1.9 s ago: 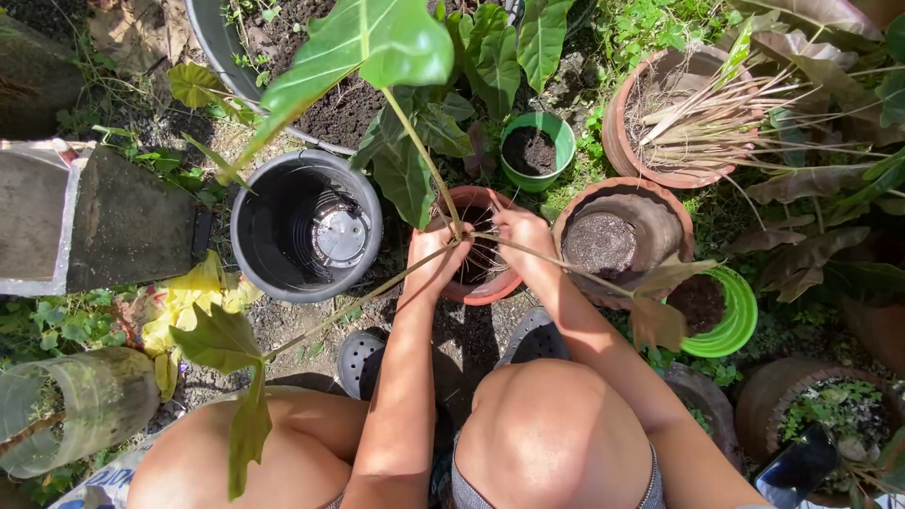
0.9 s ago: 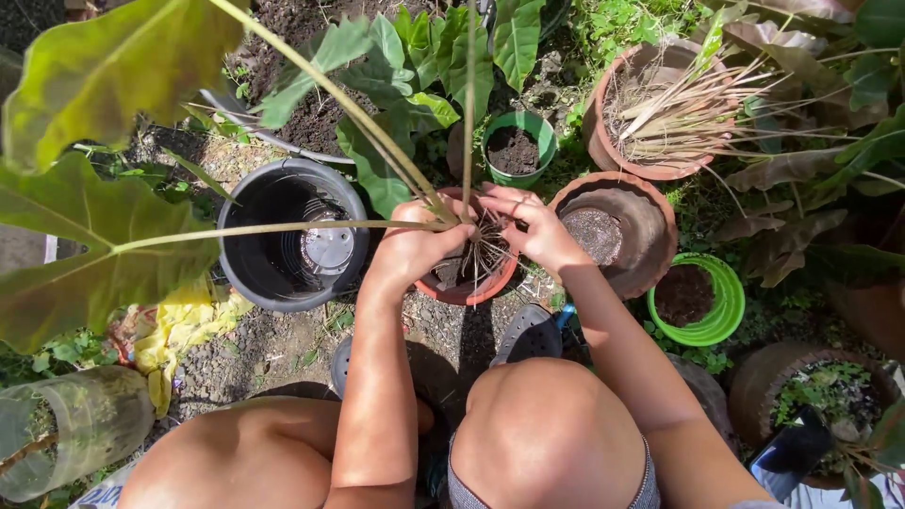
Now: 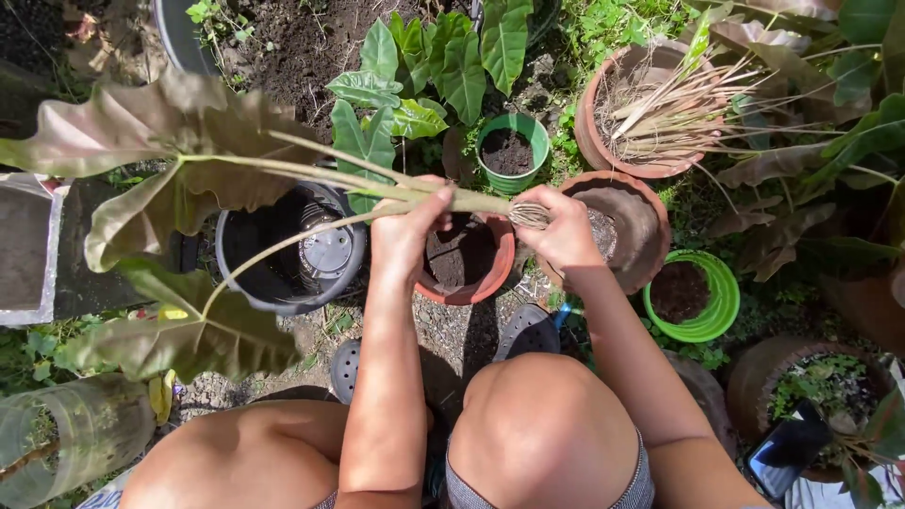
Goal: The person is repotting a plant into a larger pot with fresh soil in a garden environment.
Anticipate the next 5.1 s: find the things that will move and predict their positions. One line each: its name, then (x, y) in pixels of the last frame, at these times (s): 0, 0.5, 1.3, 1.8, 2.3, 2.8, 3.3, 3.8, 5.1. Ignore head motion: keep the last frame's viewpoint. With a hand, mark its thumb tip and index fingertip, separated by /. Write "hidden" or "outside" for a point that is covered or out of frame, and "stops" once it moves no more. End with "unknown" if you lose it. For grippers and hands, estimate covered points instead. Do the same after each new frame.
alocasia plant with large leaves: (361, 187) (396, 242) (403, 248) stops
left hand: (447, 193)/(446, 184) (524, 246)/(528, 198) (559, 258)/(557, 249) (551, 258)/(549, 257) (554, 253)/(540, 250) (551, 244)/(551, 254) (531, 252)/(527, 255) stops
right hand: (519, 223)/(521, 200) (528, 246)/(527, 225) (590, 260)/(581, 242) (579, 252)/(572, 214) (554, 249)/(552, 259) (563, 232)/(562, 250) (546, 251)/(542, 248) (546, 250)/(549, 251) (546, 250)/(547, 258)

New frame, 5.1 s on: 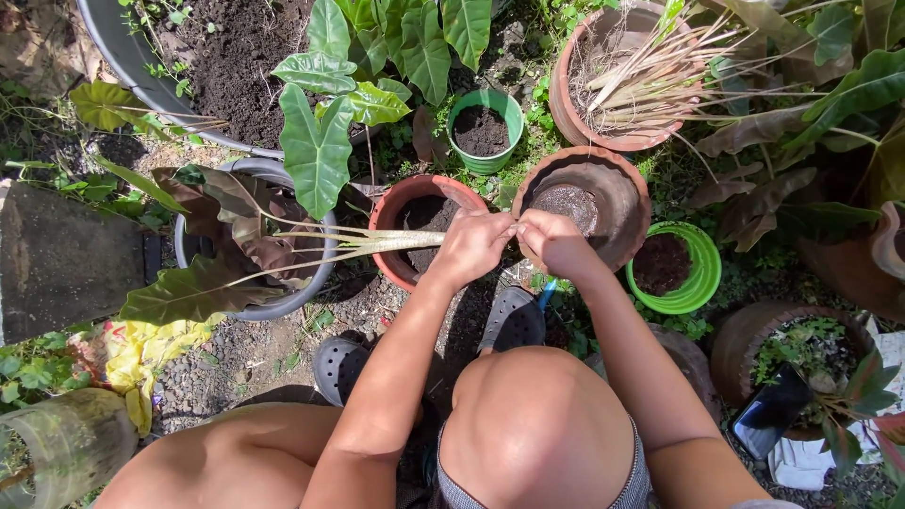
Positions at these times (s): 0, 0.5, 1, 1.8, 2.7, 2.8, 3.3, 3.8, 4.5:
alocasia plant with large leaves: (368, 243) (374, 244) (367, 246) (367, 246) (352, 249) (349, 246) (303, 226) (397, 220) (407, 211)
left hand: (507, 234)/(505, 235) (518, 220)/(523, 223) (515, 235)/(512, 229) (505, 246)/(500, 245) (397, 239)/(402, 240) (395, 238)/(395, 240) (381, 228)/(367, 211) (409, 227)/(403, 215) (424, 229)/(424, 214)
right hand: (520, 234)/(522, 241) (532, 215)/(529, 217) (525, 235)/(527, 238) (521, 244)/(520, 248) (448, 240)/(441, 219) (422, 251)/(408, 222) (403, 239)/(395, 220) (419, 218)/(406, 207) (431, 213)/(415, 198)

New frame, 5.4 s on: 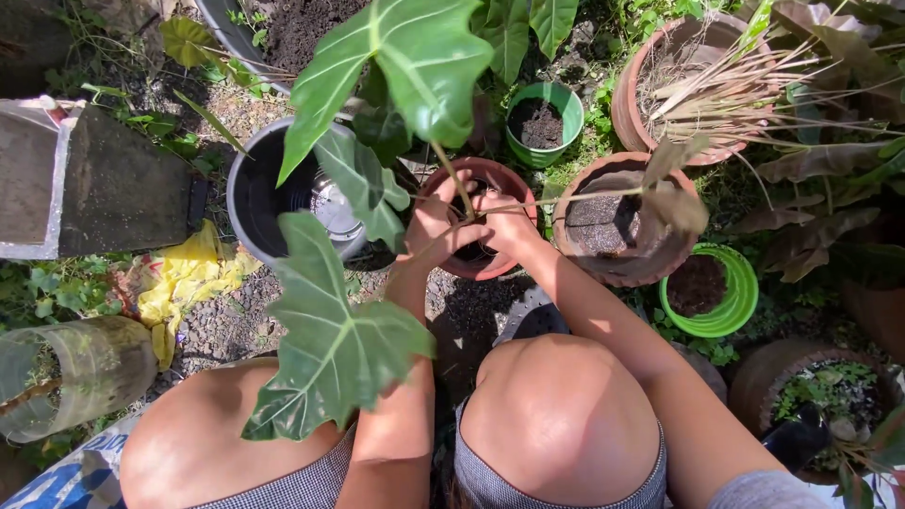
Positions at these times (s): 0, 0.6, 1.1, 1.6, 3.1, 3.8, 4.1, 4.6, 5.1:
alocasia plant with large leaves: (431, 184) (466, 176) (455, 158) (433, 153) (428, 135) (431, 133) (439, 138) (446, 133) (436, 134)
small green plastic pot: (544, 123) hidden hidden hidden (568, 119) hidden hidden hidden hidden
left hand: (487, 236)/(466, 176) (490, 224)/(485, 196) (495, 215)/(484, 190) (488, 216)/(473, 184) (487, 199)/(468, 203) stops
right hand: (473, 227)/(475, 214) (488, 226)/(483, 200) (533, 175)/(535, 157) (543, 127)/(530, 125) (552, 173)/(554, 144) (501, 195)/(501, 188) (492, 226)/(494, 219) (497, 222)/(495, 220) (502, 162)/(488, 156)

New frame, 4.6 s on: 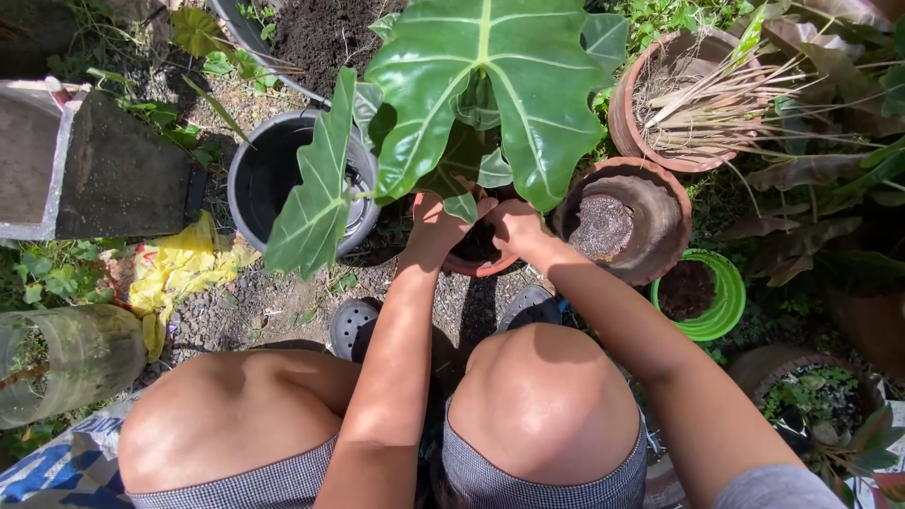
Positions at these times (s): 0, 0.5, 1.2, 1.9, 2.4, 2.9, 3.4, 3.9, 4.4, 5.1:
alocasia plant with large leaves: (452, 134) (443, 135) (444, 133) (448, 135) (447, 132) (449, 136) (426, 130) (432, 131) (428, 130) (421, 140)
right hand: (497, 225)/(495, 222) (505, 165)/(491, 160) (485, 197)/(477, 184) (541, 238)/(544, 229) (467, 255)/(472, 251) (454, 255)/(454, 248) (461, 250)/(452, 245) (473, 233)/(466, 237) (469, 234)/(458, 231) (541, 133)/(524, 145)

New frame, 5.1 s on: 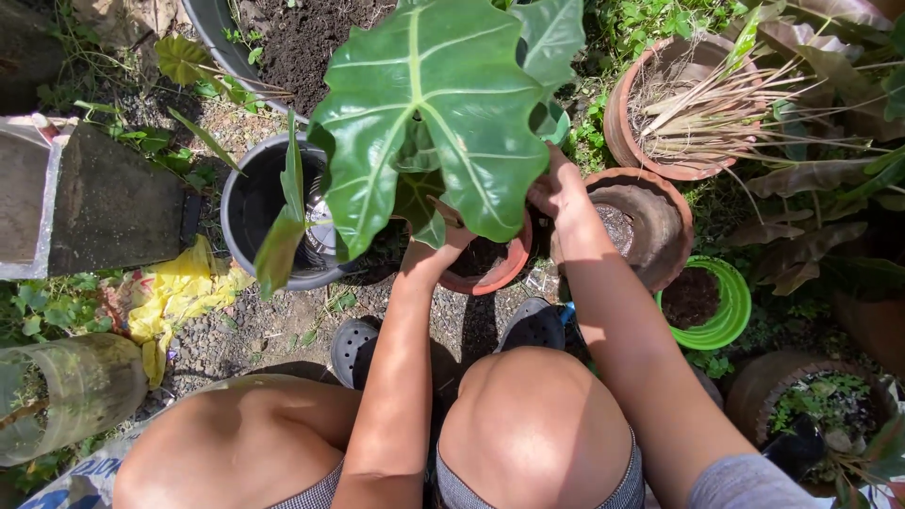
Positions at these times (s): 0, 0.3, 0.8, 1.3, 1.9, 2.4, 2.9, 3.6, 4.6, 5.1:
alocasia plant with large leaves: (417, 156) (406, 149) (418, 145) (409, 145) (408, 148) (396, 164) (395, 158) (432, 138) (423, 142) (419, 137)
small green plastic pot: (553, 127) (534, 134) (566, 151) (547, 153) (527, 151) (538, 125) (546, 110) (585, 118) (550, 162) (536, 178)
left hand: (488, 215)/(476, 204) (486, 221)/(473, 217) (493, 223)/(476, 219) (487, 219)/(475, 215) (492, 218)/(487, 205) (483, 230)/(479, 224) (475, 225)/(475, 217) (486, 225)/(474, 217) (487, 231)/(473, 223) (488, 228)/(478, 210)
right hand: (541, 141)/(524, 154) (530, 159)/(520, 156) (561, 206)/(609, 162) (545, 196)/(575, 162) (544, 173)/(544, 174) (532, 151)/(524, 138) (529, 116)/(529, 114) (554, 161)/(576, 149) (526, 203)/(580, 157) (528, 209)/(582, 162)

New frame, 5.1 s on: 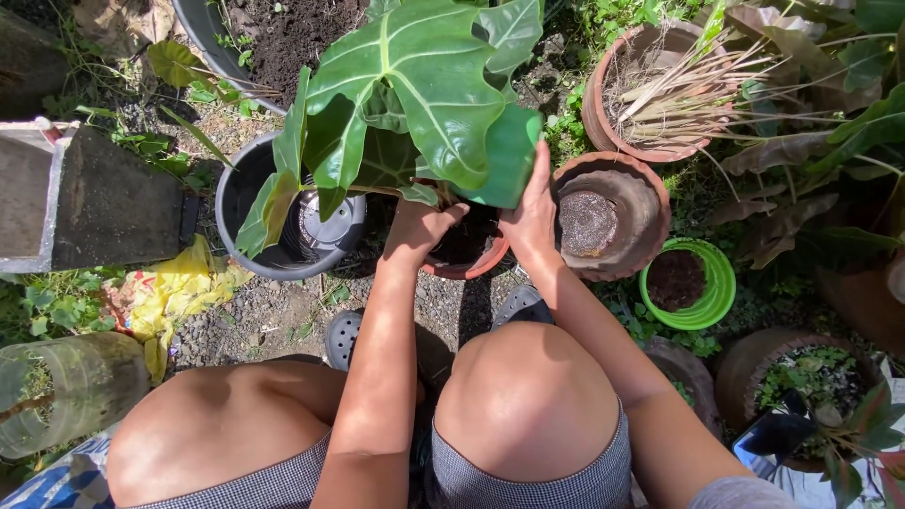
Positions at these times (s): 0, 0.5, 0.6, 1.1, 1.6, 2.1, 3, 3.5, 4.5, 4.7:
alocasia plant with large leaves: (396, 124) (396, 121) (390, 119) (385, 115) (396, 118) (410, 114) (426, 118) (417, 117) (399, 123) (390, 123)
small green plastic pot: (503, 154) (566, 155) (605, 171) (587, 208) stops
right hand: (506, 191)/(551, 140) (570, 193)/(581, 170) (614, 203)/(610, 192) (614, 223)/(617, 225) (481, 241)/(477, 220) (451, 238)/(440, 233) (477, 261)/(481, 251) (478, 210)/(473, 207) (501, 192)/(496, 185) (496, 195)/(494, 190)

